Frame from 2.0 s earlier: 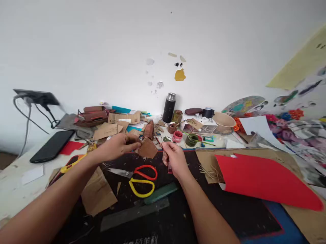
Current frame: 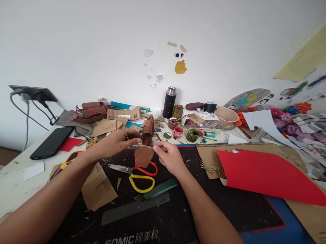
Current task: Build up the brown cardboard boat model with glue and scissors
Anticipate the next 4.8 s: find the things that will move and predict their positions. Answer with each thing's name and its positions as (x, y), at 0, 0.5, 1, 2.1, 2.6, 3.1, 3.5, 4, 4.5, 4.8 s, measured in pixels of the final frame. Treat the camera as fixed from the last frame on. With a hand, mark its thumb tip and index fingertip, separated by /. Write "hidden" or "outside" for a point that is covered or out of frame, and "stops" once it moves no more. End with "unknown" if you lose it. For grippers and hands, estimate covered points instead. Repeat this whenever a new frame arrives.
flat brown cardboard piece: (144, 156) (148, 149) (147, 146) (118, 131) (114, 125) (114, 126) (116, 125) (116, 127) stops
left hand: (143, 140)/(142, 142) (155, 159)/(146, 136) (148, 155)/(147, 134) (120, 134)/(115, 123) (115, 129)/(109, 117) (115, 131)/(113, 117) (115, 130)/(114, 116) (119, 130)/(112, 118) unknown
right hand: (152, 146)/(154, 151) (156, 142)/(158, 148) (155, 141)/(157, 148) (153, 148)/(152, 152) (152, 149)/(151, 153) (151, 151)/(150, 154) (150, 152)/(148, 154) (148, 155)/(147, 156) (148, 154)/(146, 156) (150, 151)/(148, 154)

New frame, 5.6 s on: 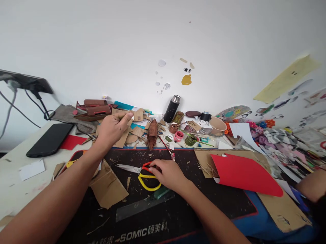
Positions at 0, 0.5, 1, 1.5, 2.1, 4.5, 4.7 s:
yellow hot glue gun: (74, 159) (74, 159) (74, 159) (74, 159) (74, 159) (124, 134) (138, 133)
left hand: (131, 114)/(127, 125) (121, 106)/(120, 112) (109, 95)/(104, 110) (104, 93)/(102, 110) (103, 92)/(97, 111) unknown
right hand: (150, 169)/(149, 169) (142, 175)/(144, 178) (163, 153)/(170, 168) (157, 160)/(162, 168) (160, 162)/(163, 172) (113, 151)/(110, 140) (129, 149)/(128, 138)

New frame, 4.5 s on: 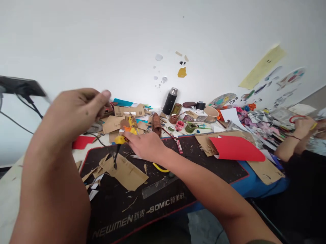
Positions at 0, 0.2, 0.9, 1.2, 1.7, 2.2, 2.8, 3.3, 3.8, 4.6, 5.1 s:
brown cardboard boat model: (156, 125) (156, 125) (156, 125) (156, 125) (156, 125) (156, 125) (157, 125) (155, 118) (149, 119) (154, 120) (154, 120)
yellow hot glue gun: (130, 129) (146, 126) (166, 114) (178, 120) (176, 130) (172, 129) (181, 126) (179, 127) (176, 130) (173, 132) (172, 132)
right hand: (129, 142)/(123, 133) (144, 138)/(139, 129) (159, 144)/(154, 141) (167, 135)/(161, 132) (168, 129)/(161, 131) (164, 131)/(160, 136) (172, 126)/(168, 138) (170, 128)/(166, 139) (168, 132)/(163, 140) (165, 134)/(165, 145) (164, 135)/(166, 145)

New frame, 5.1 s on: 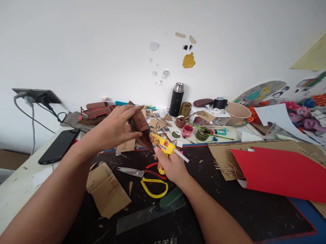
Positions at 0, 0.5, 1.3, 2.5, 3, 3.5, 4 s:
brown cardboard boat model: (141, 127) (141, 127) (144, 132) (150, 133) (150, 133) (149, 135) (143, 124)
yellow hot glue gun: (164, 144) (164, 145) (167, 144) (178, 138) (180, 137) (171, 140) (167, 143)
left hand: (143, 132)/(144, 106) (143, 132)/(144, 107) (145, 134)/(144, 114) (167, 160)/(163, 158) (172, 174)/(168, 173) (148, 138)/(148, 122) (143, 125)/(139, 105)
right hand: (155, 147)/(158, 160) (155, 147)/(159, 160) (157, 145)/(153, 154) (172, 135)/(163, 136) (178, 132)/(165, 138) (167, 139)/(156, 148) (159, 144)/(153, 155)

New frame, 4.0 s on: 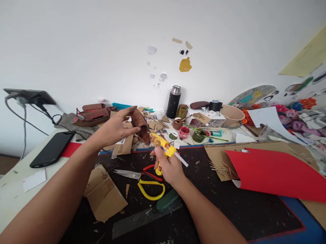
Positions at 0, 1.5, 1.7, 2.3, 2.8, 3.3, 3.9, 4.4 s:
left hand: (141, 127)/(136, 107) (142, 132)/(145, 106) (142, 132)/(143, 106) (142, 132)/(141, 106) (141, 131)/(139, 106) (142, 131)/(138, 107) stops
right hand: (156, 146)/(150, 157) (154, 146)/(154, 162) (154, 146)/(155, 162) (154, 146)/(155, 162) stops

